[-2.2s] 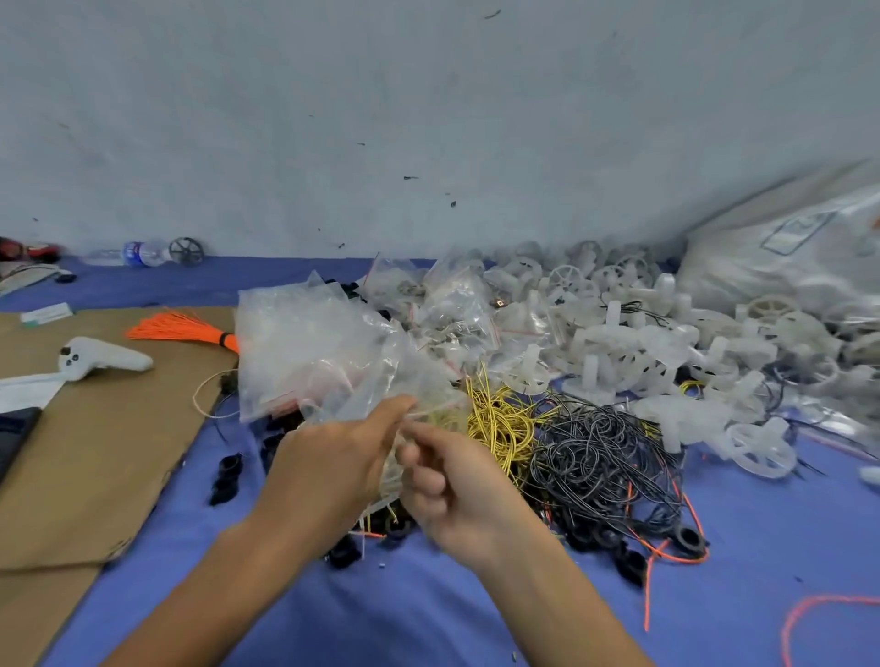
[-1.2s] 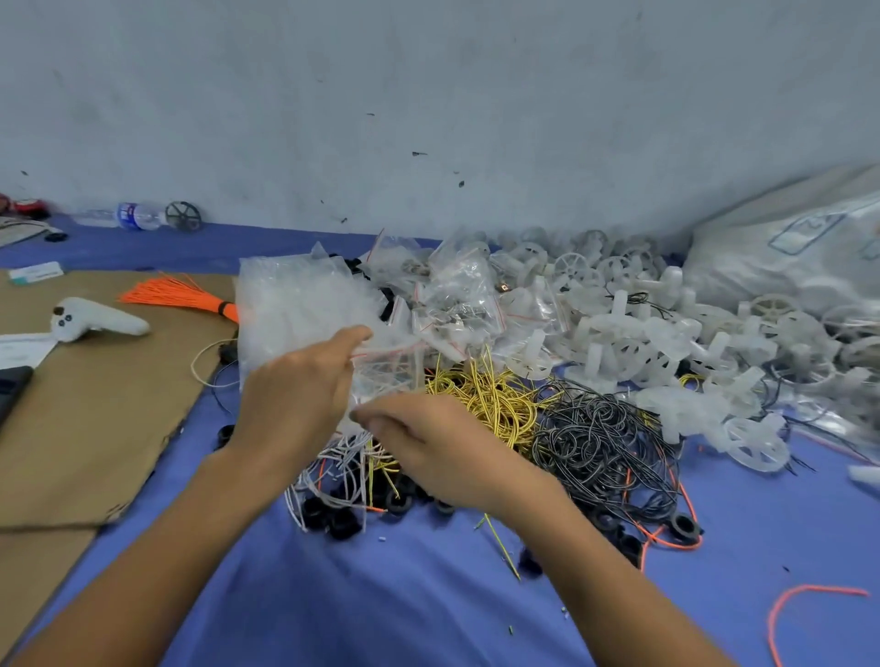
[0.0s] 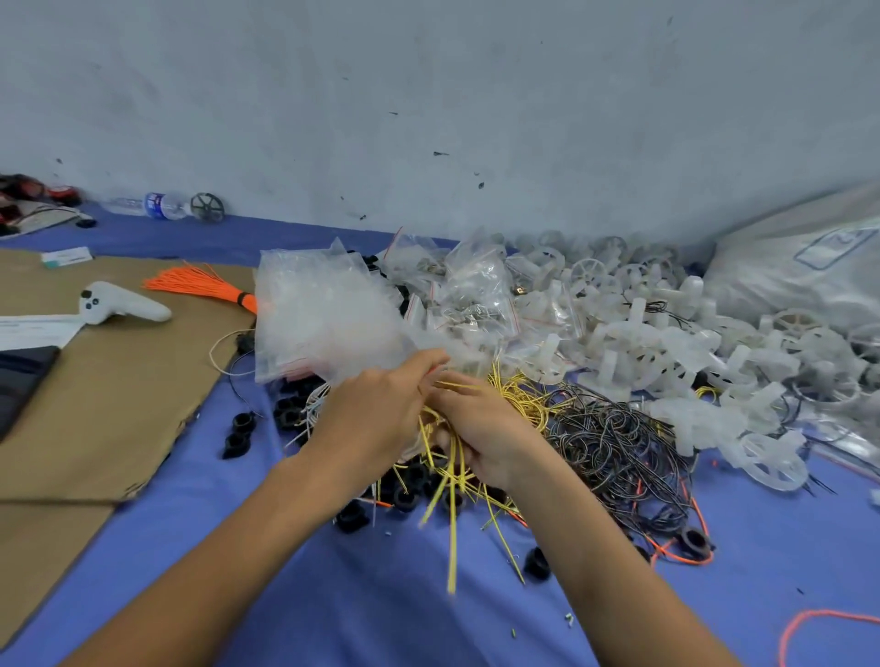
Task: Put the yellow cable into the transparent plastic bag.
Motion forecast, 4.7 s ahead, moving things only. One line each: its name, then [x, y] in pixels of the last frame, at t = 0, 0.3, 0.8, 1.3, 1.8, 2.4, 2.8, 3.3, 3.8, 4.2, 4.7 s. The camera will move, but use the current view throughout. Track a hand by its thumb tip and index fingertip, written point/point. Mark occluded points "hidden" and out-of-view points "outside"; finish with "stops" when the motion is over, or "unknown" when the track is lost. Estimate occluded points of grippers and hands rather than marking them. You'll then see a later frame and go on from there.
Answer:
clear zip bag with red seal: [419, 351] [379, 352] [403, 332] [403, 326] [409, 349] [400, 401] [426, 384] [438, 388] [442, 392] [422, 417] [414, 390]
coiled yellow cable: [443, 461] [361, 359] [378, 356] [396, 352] [398, 367] hidden hidden hidden hidden hidden hidden
coiled white cable: hidden hidden hidden [369, 423] [395, 425] [394, 443] hidden hidden hidden hidden hidden
coiled black cable: hidden hidden hidden hidden hidden hidden hidden [576, 433] [579, 377] [428, 429] hidden
left hand: [438, 371]/[447, 351] [438, 377]/[457, 346] [370, 291]/[388, 284] [365, 274]/[382, 273] [376, 297]/[388, 291] [402, 358]/[417, 332] [409, 338]/[420, 323] [422, 343]/[432, 329] [427, 347]/[438, 334] [435, 366]/[444, 343] [398, 324]/[411, 314]
right hand: [422, 397]/[411, 398] [392, 335]/[370, 362] [404, 359]/[380, 362] [410, 442]/[367, 417] [428, 426]/[414, 411] [380, 386]/[356, 392] [510, 384]/[500, 379] [571, 444]/[565, 429] [593, 359]/[586, 355] [422, 389]/[404, 401] [411, 367]/[390, 371]

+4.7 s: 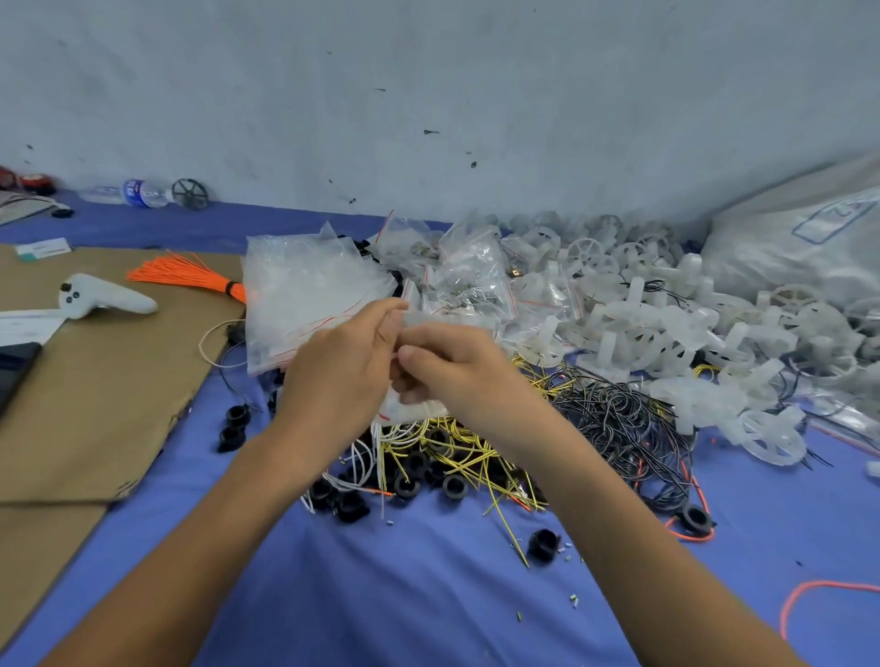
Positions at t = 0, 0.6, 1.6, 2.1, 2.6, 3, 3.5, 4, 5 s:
clear zip bag with red seal: [413, 378] [427, 367] [418, 369] [425, 366] [430, 366] [428, 358] [415, 376] [416, 381] [405, 384]
white plastic wheel part: hidden hidden [628, 309] [614, 314] [629, 286] [474, 400] [433, 380] [417, 385] [396, 384]
left hand: [394, 311]/[407, 300] [399, 311]/[411, 306] [391, 320]/[406, 312] [406, 317]/[415, 311] [409, 319]/[420, 311] [410, 319]/[419, 311] [405, 323]/[416, 314] [405, 322]/[417, 315] [384, 315]/[397, 306]
right hand: [409, 355]/[387, 360] [472, 488]/[473, 489] [637, 333]/[641, 288] [635, 320]/[622, 304] [646, 281]/[629, 271] [488, 377]/[474, 368] [445, 353]/[441, 370] [431, 359]/[431, 349] [497, 280]/[486, 265]

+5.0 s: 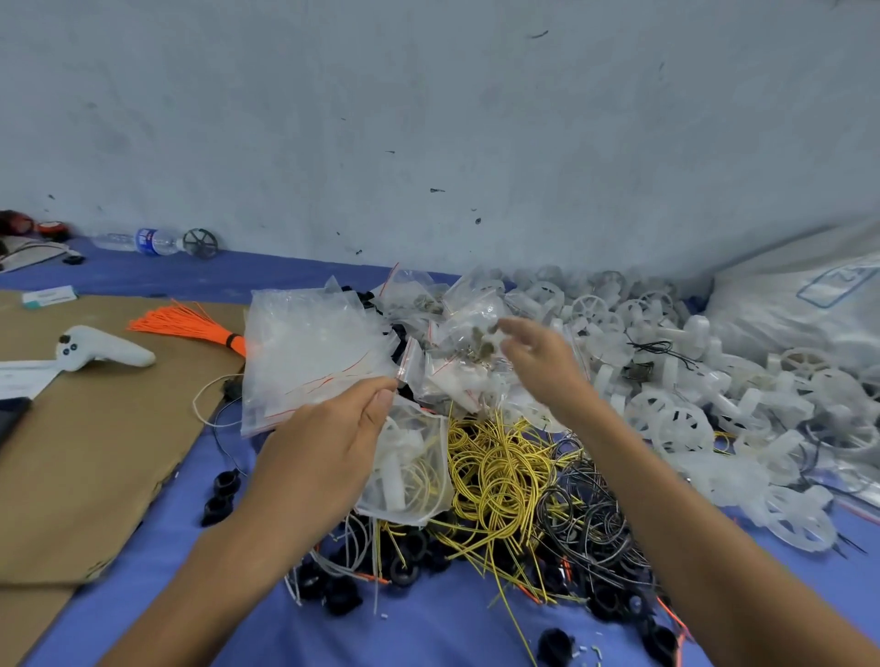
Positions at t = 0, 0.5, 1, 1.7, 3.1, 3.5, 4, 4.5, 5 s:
clear zip bag with red seal: [406, 465] [420, 463] [392, 483] [376, 439] [480, 496] [481, 495] [492, 494] [495, 520] [488, 523]
white plastic wheel part: [396, 465] [406, 474] [392, 466] [372, 454] [472, 566] [474, 570] [478, 573] [483, 578] [479, 583]
small bag of metal hardware: [470, 344] [497, 359] [397, 476] [372, 439] [477, 480] [474, 483] [483, 490] [487, 500] [481, 501]
left hand: [386, 392]/[400, 377] [401, 387]/[415, 388] [393, 387]/[409, 380] [361, 357]/[375, 351] [392, 419]/[392, 390] [403, 399]/[411, 395] [427, 398]/[434, 399] [432, 401]/[439, 404] [437, 409]/[442, 410]
right hand: [502, 344]/[491, 328] [582, 330]/[552, 305] [403, 462]/[387, 475] [403, 419]/[412, 424] [532, 394]/[541, 413] [539, 403]/[548, 418] [539, 353]/[558, 381] [444, 407]/[450, 408] [444, 414]/[457, 415]

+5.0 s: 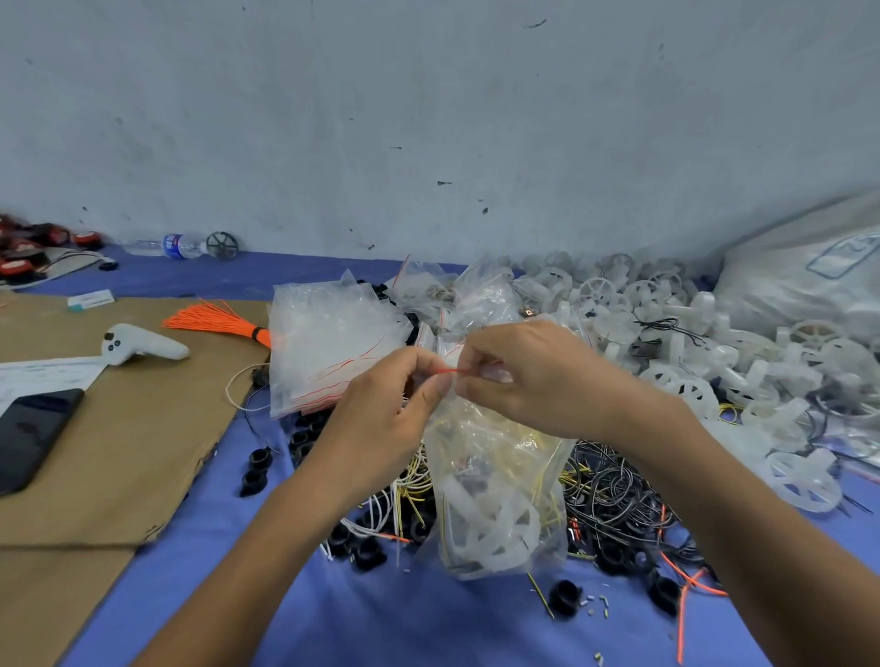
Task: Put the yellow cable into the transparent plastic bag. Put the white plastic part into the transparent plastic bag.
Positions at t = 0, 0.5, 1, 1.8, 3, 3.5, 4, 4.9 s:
clear zip bag with red seal: [495, 474] [492, 479] [489, 481] [477, 479] hidden outside hidden hidden
small bag of metal hardware: [488, 457] [484, 461] [479, 469] [470, 476] hidden hidden hidden hidden
left hand: [446, 377]/[451, 377] [459, 386]/[457, 386] [470, 392]/[469, 391] [477, 390]/[469, 392] unknown
right hand: [453, 380]/[464, 381] [464, 383]/[474, 382] [481, 385]/[491, 382] [489, 375]/[505, 379] unknown

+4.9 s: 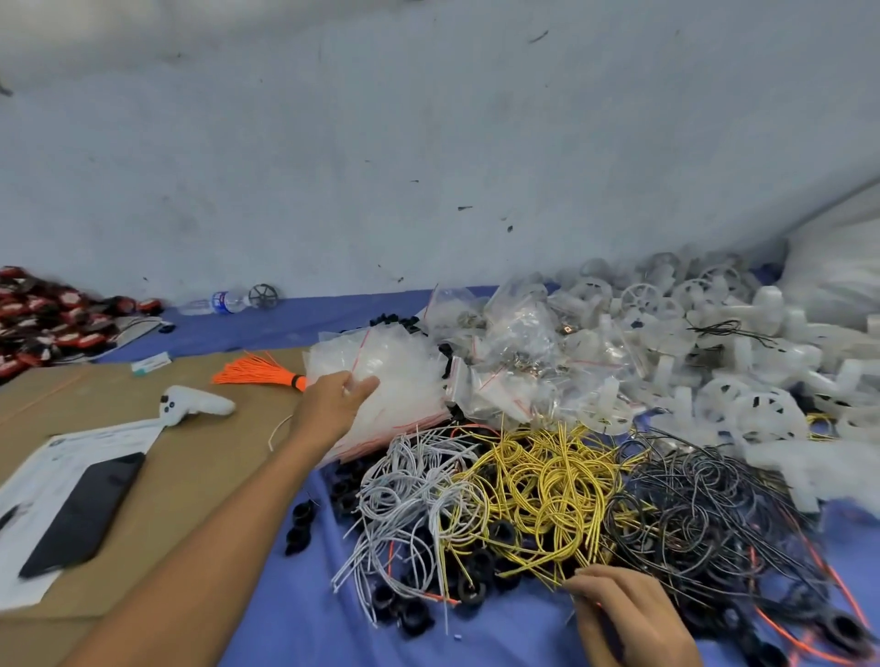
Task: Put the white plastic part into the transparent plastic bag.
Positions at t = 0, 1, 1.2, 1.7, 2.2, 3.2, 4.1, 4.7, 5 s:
second clear zip bag: [371, 378] [439, 479] [437, 494] [451, 494] [510, 483] [449, 488] [455, 477] [479, 488] [488, 488]
second coiled yellow cable: hidden hidden hidden hidden hidden [575, 458] [502, 519] [469, 484] [479, 484]
left hand: [376, 377]/[354, 400] [519, 515]/[514, 521] [506, 522]/[519, 527] [521, 576]/[561, 514] [529, 538]/[548, 510] [414, 463]/[424, 436] [479, 479]/[492, 456] [445, 448]/[458, 432] [457, 449]/[470, 433]
right hand: [583, 585]/[560, 589] [514, 480]/[552, 489] [506, 496]/[539, 494] [526, 530]/[525, 481] [521, 537]/[500, 557] [595, 461]/[608, 476] [513, 489]/[490, 476] [582, 462]/[576, 471] [631, 486]/[653, 507]

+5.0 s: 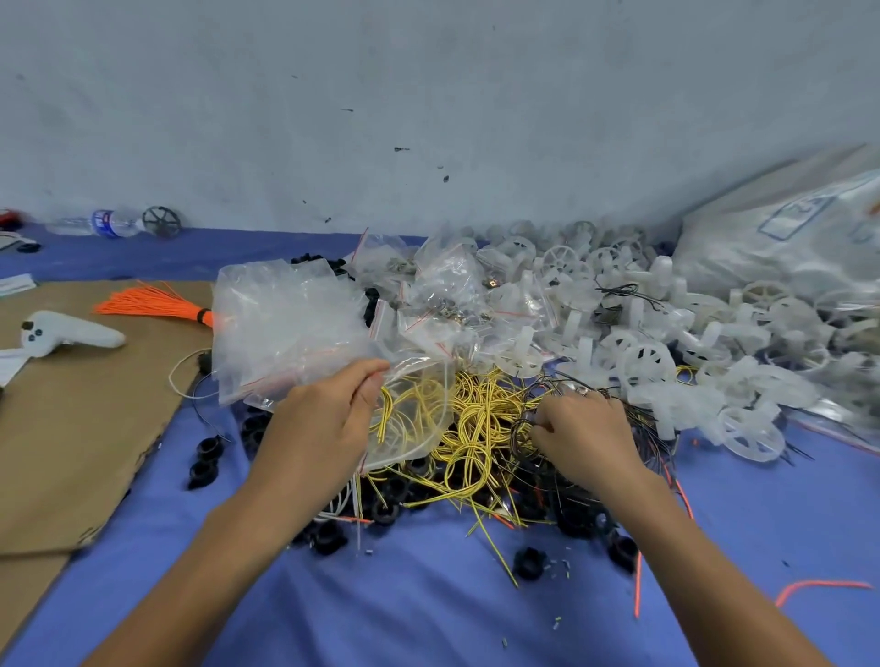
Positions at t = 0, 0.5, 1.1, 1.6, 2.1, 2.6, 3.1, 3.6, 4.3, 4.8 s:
second clear zip bag: [407, 413] [399, 413] [371, 404] [346, 357] [365, 354] [371, 354] [383, 403] [400, 390] [415, 406] [412, 409]
second coiled yellow cable: [399, 410] hidden hidden [353, 405] [363, 396] [362, 393] hidden hidden hidden hidden
second coiled black cable: [536, 426] [429, 419] [396, 391] [372, 370] [371, 371] [376, 367] hidden hidden hidden hidden
second coiled white cable: hidden hidden hidden hidden [340, 449] [522, 388] hidden hidden hidden hidden
black plastic ring: hidden hidden hidden hidden hidden hidden hidden hidden [408, 405] [385, 406]
left hand: [379, 376]/[393, 363] [401, 385]/[412, 367] [417, 406]/[440, 383] [319, 281]/[343, 286] [326, 286]/[348, 286] [328, 289]/[347, 284] [404, 339]/[421, 324] [365, 317]/[383, 314] [388, 344]/[407, 335] [377, 345]/[399, 337]
right hand: [535, 418]/[551, 436] [425, 432]/[435, 443] unknown

